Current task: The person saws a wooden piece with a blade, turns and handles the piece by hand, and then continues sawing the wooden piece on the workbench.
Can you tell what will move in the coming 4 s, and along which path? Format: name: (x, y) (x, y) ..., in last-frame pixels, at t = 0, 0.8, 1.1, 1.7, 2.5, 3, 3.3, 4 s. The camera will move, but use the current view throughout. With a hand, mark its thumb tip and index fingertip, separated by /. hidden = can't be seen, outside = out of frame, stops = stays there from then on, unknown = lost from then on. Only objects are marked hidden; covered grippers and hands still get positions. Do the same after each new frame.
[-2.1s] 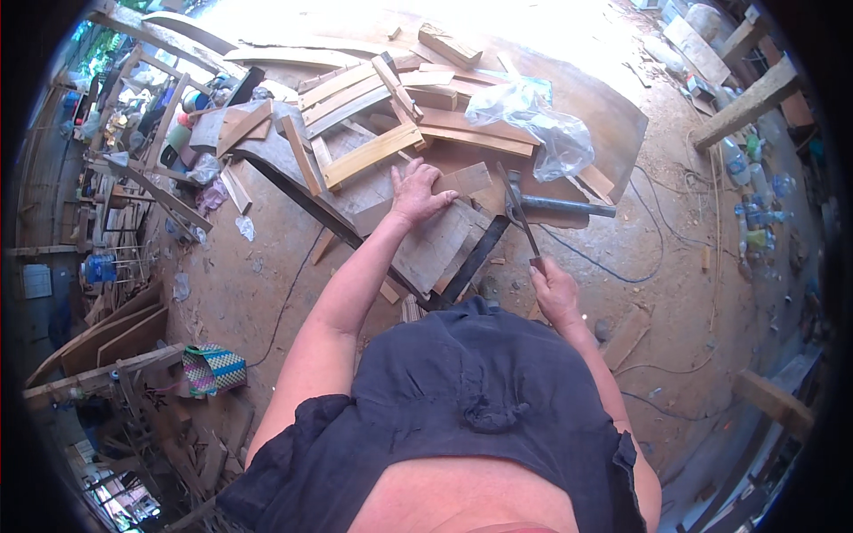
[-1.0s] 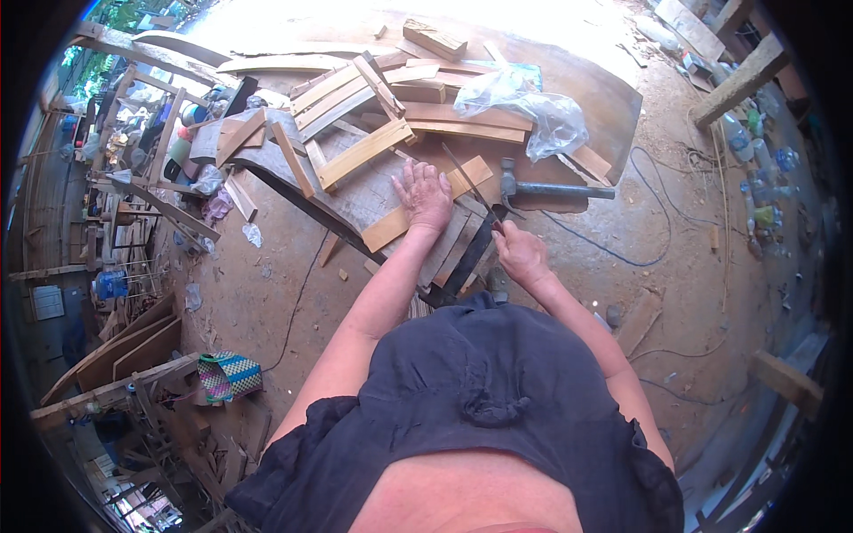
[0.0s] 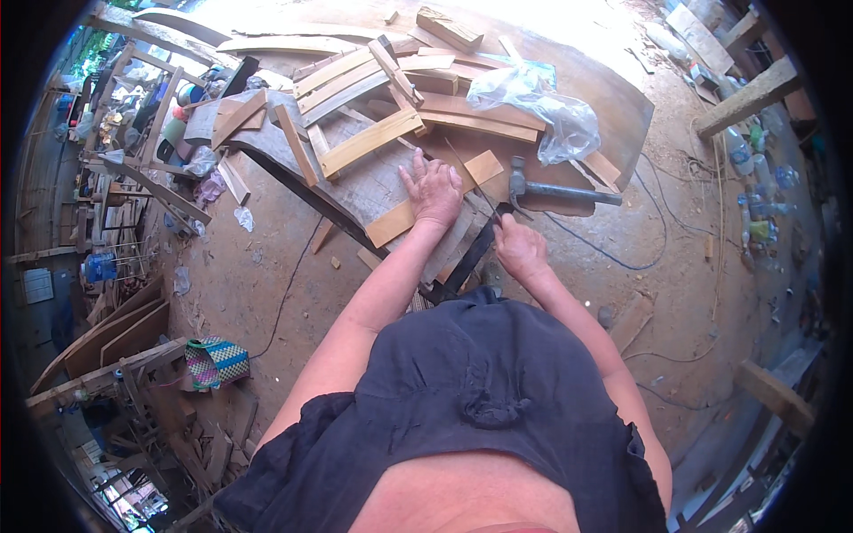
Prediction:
thin metal saw blade: (476, 188) (501, 221) (471, 179) (499, 219) (482, 195) (496, 216) (469, 177) (522, 195)
right hand: (496, 225)/(504, 225) (514, 252)/(521, 252) (496, 221)/(502, 221) (512, 249)/(518, 250) (503, 237)/(507, 236) (508, 248)/(514, 247) (491, 218)/(498, 219) (531, 246)/(533, 244)

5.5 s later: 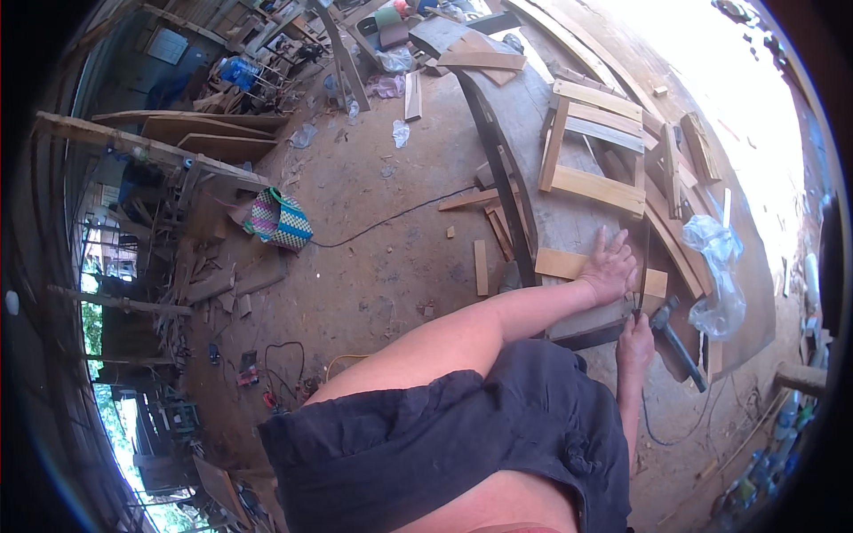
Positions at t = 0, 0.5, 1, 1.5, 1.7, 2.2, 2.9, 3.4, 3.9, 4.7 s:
thin metal saw blade: (644, 273) (643, 274) (644, 283) (642, 298) (641, 301) (635, 328) (685, 313) (741, 294) (805, 243) (784, 208)
right hand: (632, 319)/(635, 319) (632, 321)/(636, 321) (630, 327)/(635, 328) (626, 343)/(631, 343) (628, 340)/(631, 341) (620, 366)/(621, 364) (654, 352)/(648, 348) (716, 312)/(709, 311) (791, 263)/(785, 254) (767, 223)/(760, 214)

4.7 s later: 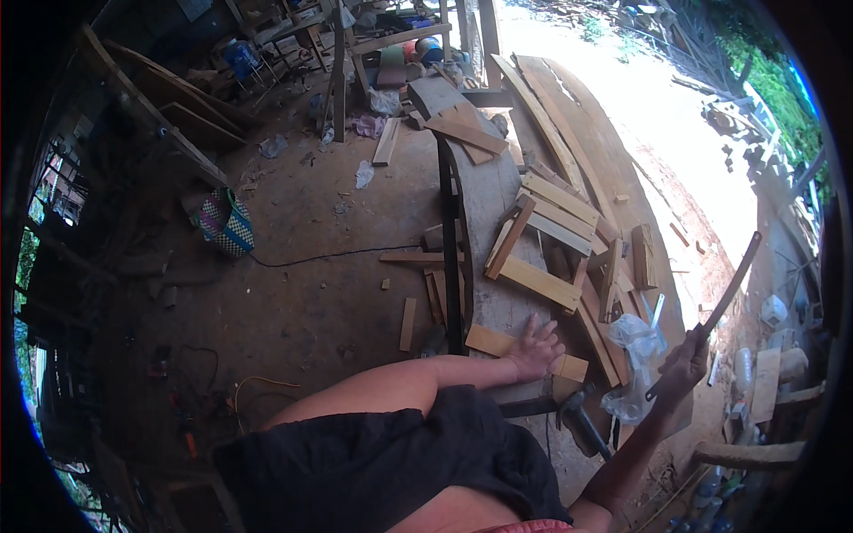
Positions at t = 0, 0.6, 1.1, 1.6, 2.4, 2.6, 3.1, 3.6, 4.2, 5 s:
thin metal saw blade: (712, 321) (630, 370) (609, 373) (587, 391) (556, 380) (557, 378) (561, 367) (556, 377) (552, 403) (554, 402)
right hand: (692, 333)/(688, 325) (613, 384)/(605, 388) (588, 391)/(583, 395) (566, 410)/(563, 408) (537, 415)/(542, 419) (538, 414)/(541, 419) (544, 404)/(547, 404) (540, 414)/(544, 415) (536, 430)/(541, 432) (537, 428)/(540, 430)

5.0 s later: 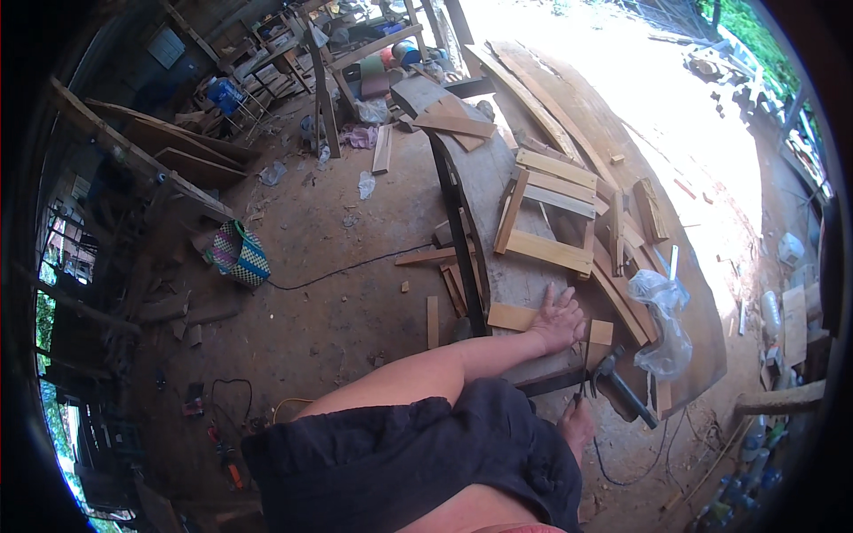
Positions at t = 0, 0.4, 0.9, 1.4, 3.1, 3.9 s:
thin metal saw blade: (585, 370) (584, 358) (581, 370) (580, 373) (603, 387) (580, 345)
left hand: (579, 327)/(573, 318) (579, 326)/(573, 317) (578, 326)/(572, 315) (578, 327)/(572, 317) (565, 343)/(570, 326) unknown
right hand: (573, 400)/(576, 402) (573, 390)/(578, 390) (570, 402)/(575, 404) (569, 406)/(574, 407) (578, 428)/(580, 424) (565, 384)/(570, 388)

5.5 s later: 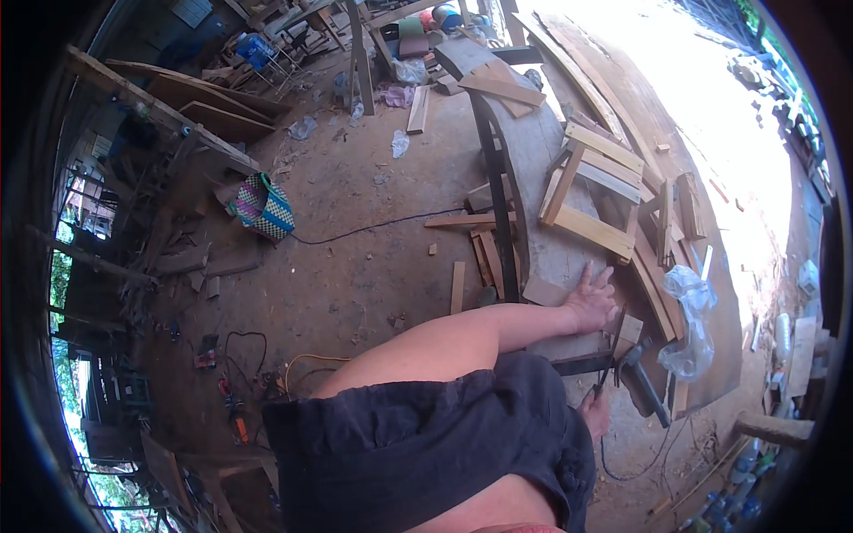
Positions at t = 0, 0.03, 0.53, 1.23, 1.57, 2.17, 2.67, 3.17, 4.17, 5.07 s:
thin metal saw blade: (609, 360) (610, 357) (612, 357) hidden hidden hidden hidden (618, 355) (626, 340) (610, 330)
short flat wooden plank: (584, 309) (584, 309) (584, 308) (602, 304) (588, 298) (583, 296) (598, 300) (588, 314) (580, 301) (579, 305)
left hand: (612, 312)/(604, 309) (612, 312)/(604, 309) (612, 312)/(605, 309) (633, 309)/(628, 303) (629, 312)/(626, 302) (617, 312)/(619, 299) (631, 317)/(628, 302) (615, 317)/(609, 310) (607, 303)/(603, 297) (606, 306)/(602, 299)
right hand: (594, 388)/(596, 387) (595, 382)/(598, 381) (595, 386)/(598, 384) (593, 351)/(595, 345) (593, 340)/(594, 335) (570, 350)/(570, 347) (574, 357)/(574, 354) (598, 392)/(600, 392) (602, 382)/(607, 377) (592, 369)/(596, 373)

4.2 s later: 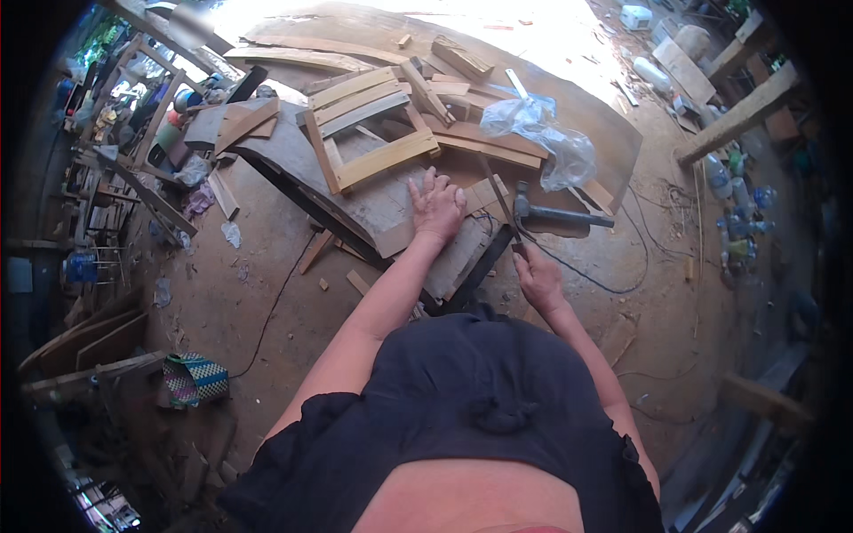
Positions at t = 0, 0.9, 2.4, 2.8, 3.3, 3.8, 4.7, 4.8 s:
thin metal saw blade: (504, 207) (487, 211) (509, 235) (512, 244) (508, 238) (502, 232) (506, 241) (492, 212)
right hand: (520, 255)/(521, 247) (503, 253)/(510, 252) (523, 275)/(528, 274) (526, 280)/(531, 279) (522, 279)/(528, 279) (515, 270)/(523, 271) (519, 282)/(526, 283) (508, 252)/(514, 251)

